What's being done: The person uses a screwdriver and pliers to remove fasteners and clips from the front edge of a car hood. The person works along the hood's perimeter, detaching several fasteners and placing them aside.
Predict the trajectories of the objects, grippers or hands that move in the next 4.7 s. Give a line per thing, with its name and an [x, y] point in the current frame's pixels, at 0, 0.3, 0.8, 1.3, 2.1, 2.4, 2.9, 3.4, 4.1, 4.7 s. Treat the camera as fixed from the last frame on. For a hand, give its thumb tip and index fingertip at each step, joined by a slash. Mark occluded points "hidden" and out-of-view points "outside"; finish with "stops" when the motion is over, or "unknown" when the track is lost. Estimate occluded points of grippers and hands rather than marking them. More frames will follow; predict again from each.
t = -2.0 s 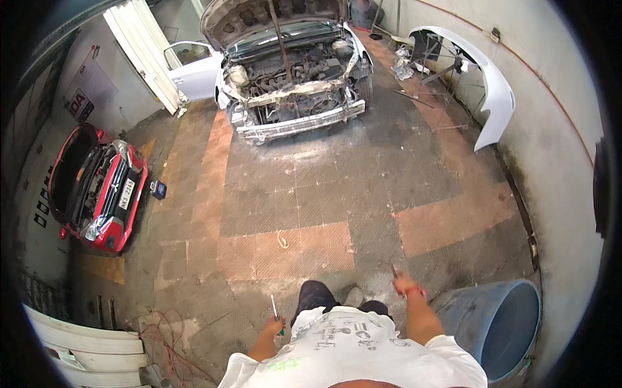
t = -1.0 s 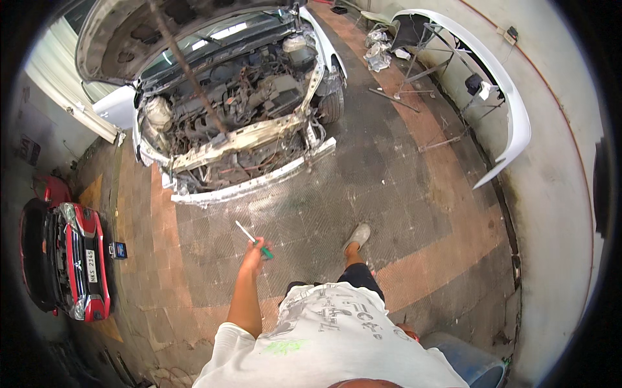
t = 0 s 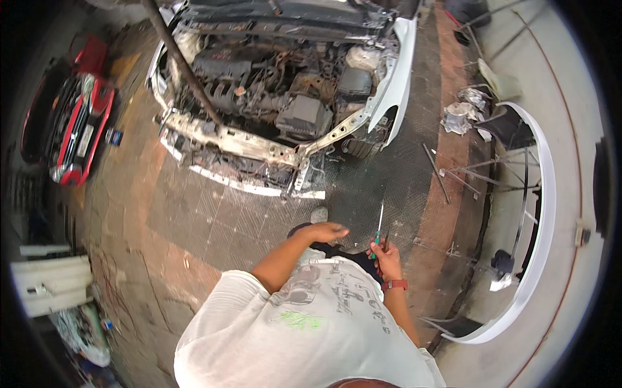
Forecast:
green-handled screwdriver: [378, 235] [398, 213] [381, 199] [293, 251] [186, 222] [128, 188] [143, 155] [133, 124] [152, 108] [143, 102]
red-handled long-nose pliers: [385, 252] [410, 221] [396, 204] [308, 255] [196, 229] [137, 194] [145, 163] [133, 133] [141, 122] [136, 112]
left hand: [347, 232]/[341, 230] [305, 240]/[299, 242] [332, 326]/[331, 324] [274, 320]/[275, 318] [242, 316]/[246, 316] [172, 292]/[178, 293] [152, 251]/[155, 252] [105, 186]/[108, 190] [116, 130]/[117, 135] [140, 71]/[144, 72]
right hand: [372, 244]/[372, 243] [397, 220]/[395, 222] [383, 206]/[381, 209] [286, 252]/[290, 251] [181, 221]/[186, 224] [128, 193]/[133, 196] [140, 159]/[144, 164] [128, 128]/[133, 132] [148, 109]/[151, 112] [138, 103]/[145, 106]

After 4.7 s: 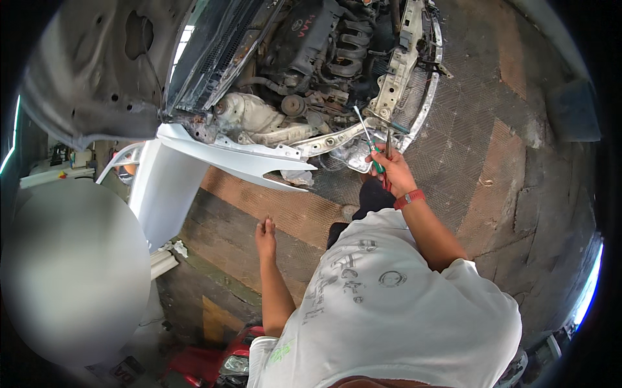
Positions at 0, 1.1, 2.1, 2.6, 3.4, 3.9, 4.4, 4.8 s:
green-handled screwdriver: [370, 143] [249, 41] [236, 40] [213, 17] [211, 15] [205, 24] [221, 0] outside
red-handled long-nose pliers: [388, 157] [271, 42] [256, 43] [229, 18] [227, 8] [219, 23] outside hidden
left hand: [268, 219]/[269, 216] [194, 31]/[195, 31] [188, 15]/[187, 19] [185, 19]/[187, 21] [191, 15]/[191, 18] stops
right hand: [374, 149]/[373, 146] [252, 46]/[253, 46] [239, 46]/[239, 42] [216, 19]/[214, 19] [214, 14]/[219, 16] [203, 34]/[206, 27] [231, 3]/outside outside

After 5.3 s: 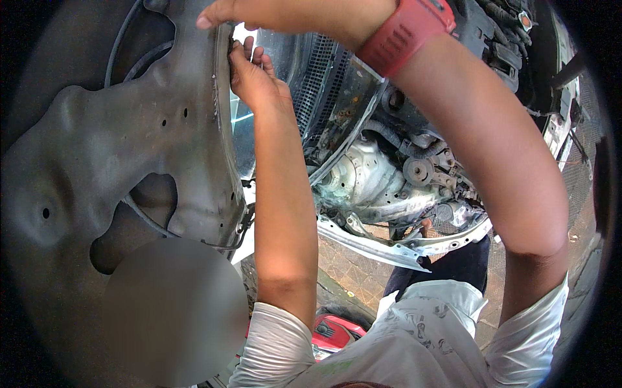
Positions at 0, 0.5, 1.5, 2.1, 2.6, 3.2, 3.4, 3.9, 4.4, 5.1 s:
left hand: [233, 45]/[237, 41] [231, 47]/[235, 44] [232, 45]/[238, 39] [231, 45]/[239, 38] [233, 42]/[239, 34] [233, 41]/[242, 32] [231, 39]/[240, 30] [233, 44]/[236, 38] [311, 90]/[281, 73] [358, 122]/[335, 94]
right hand: outside [214, 1]/outside outside outside outside [240, 27]/[261, 10] [226, 29]/[247, 10] outside outside outside

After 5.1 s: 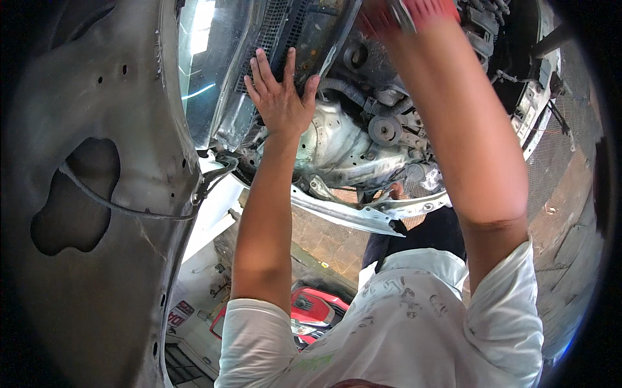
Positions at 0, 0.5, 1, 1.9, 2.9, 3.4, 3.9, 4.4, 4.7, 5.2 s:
green-handled screwdriver: hidden [288, 32] [267, 26] [330, 9] [196, 67] [175, 70] [190, 87] [177, 76] [166, 73] [185, 66]
left hand: [318, 77]/[293, 50] [314, 80]/[284, 50] [308, 87]/[283, 49] [307, 83]/[281, 51] [303, 94]/[260, 45] [303, 94]/[262, 48] [303, 92]/[265, 48] unknown

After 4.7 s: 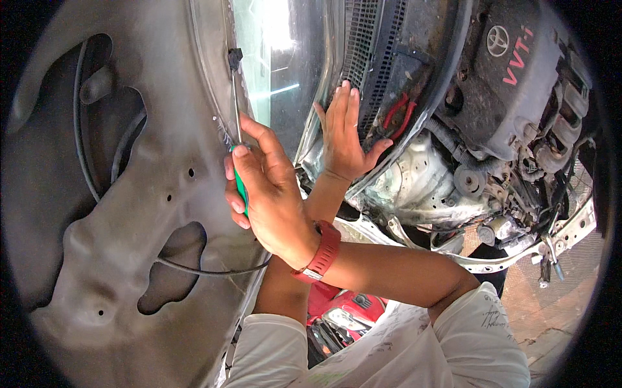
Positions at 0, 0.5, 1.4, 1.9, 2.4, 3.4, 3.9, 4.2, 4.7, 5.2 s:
green-handled screwdriver: [239, 147] [260, 136] [262, 49] [268, 51] [290, 71] [330, 98] [321, 73] [315, 71] [314, 62] [274, 73]
left hand: [394, 141]/[353, 89] [391, 139]/[351, 88] [363, 122]/[336, 93] [349, 121]/[345, 98] [331, 117]/[328, 104] [386, 132]/[367, 99] [354, 116]/[326, 86] [248, 72]/[264, 44] [237, 66]/[233, 43] [239, 60]/[237, 43]
right hand: [236, 148]/[237, 123] [254, 152]/[254, 123] [231, 52]/[234, 64] [239, 54]/[237, 65] [261, 69]/[252, 75] [337, 109]/[323, 82] [330, 85]/[313, 66] [323, 82]/[305, 64] [321, 76]/[302, 58] [323, 113]/[297, 77]

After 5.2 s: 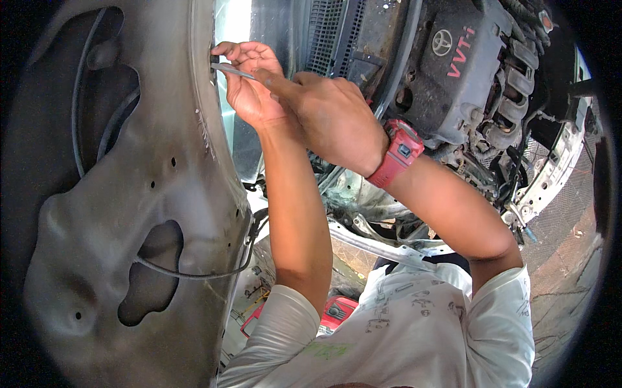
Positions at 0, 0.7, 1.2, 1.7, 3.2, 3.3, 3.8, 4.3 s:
green-handled screwdriver: [248, 76] [249, 69] [251, 65] [267, 77] hidden hidden hidden hidden
left hand: [214, 66]/[212, 51] [221, 60]/[231, 40] [213, 69]/[212, 52] [216, 64]/[212, 53] [217, 67]/[221, 45] [220, 63]/[226, 41] [220, 55]/[226, 32] [213, 55]/[215, 43]
right hand: [291, 112]/[268, 79] [238, 61]/[222, 43] [293, 86]/[264, 69] [269, 94]/[252, 81] [230, 75]/[224, 55] [224, 68]/[219, 49] [219, 42]/[219, 27] [237, 39]/[241, 29]

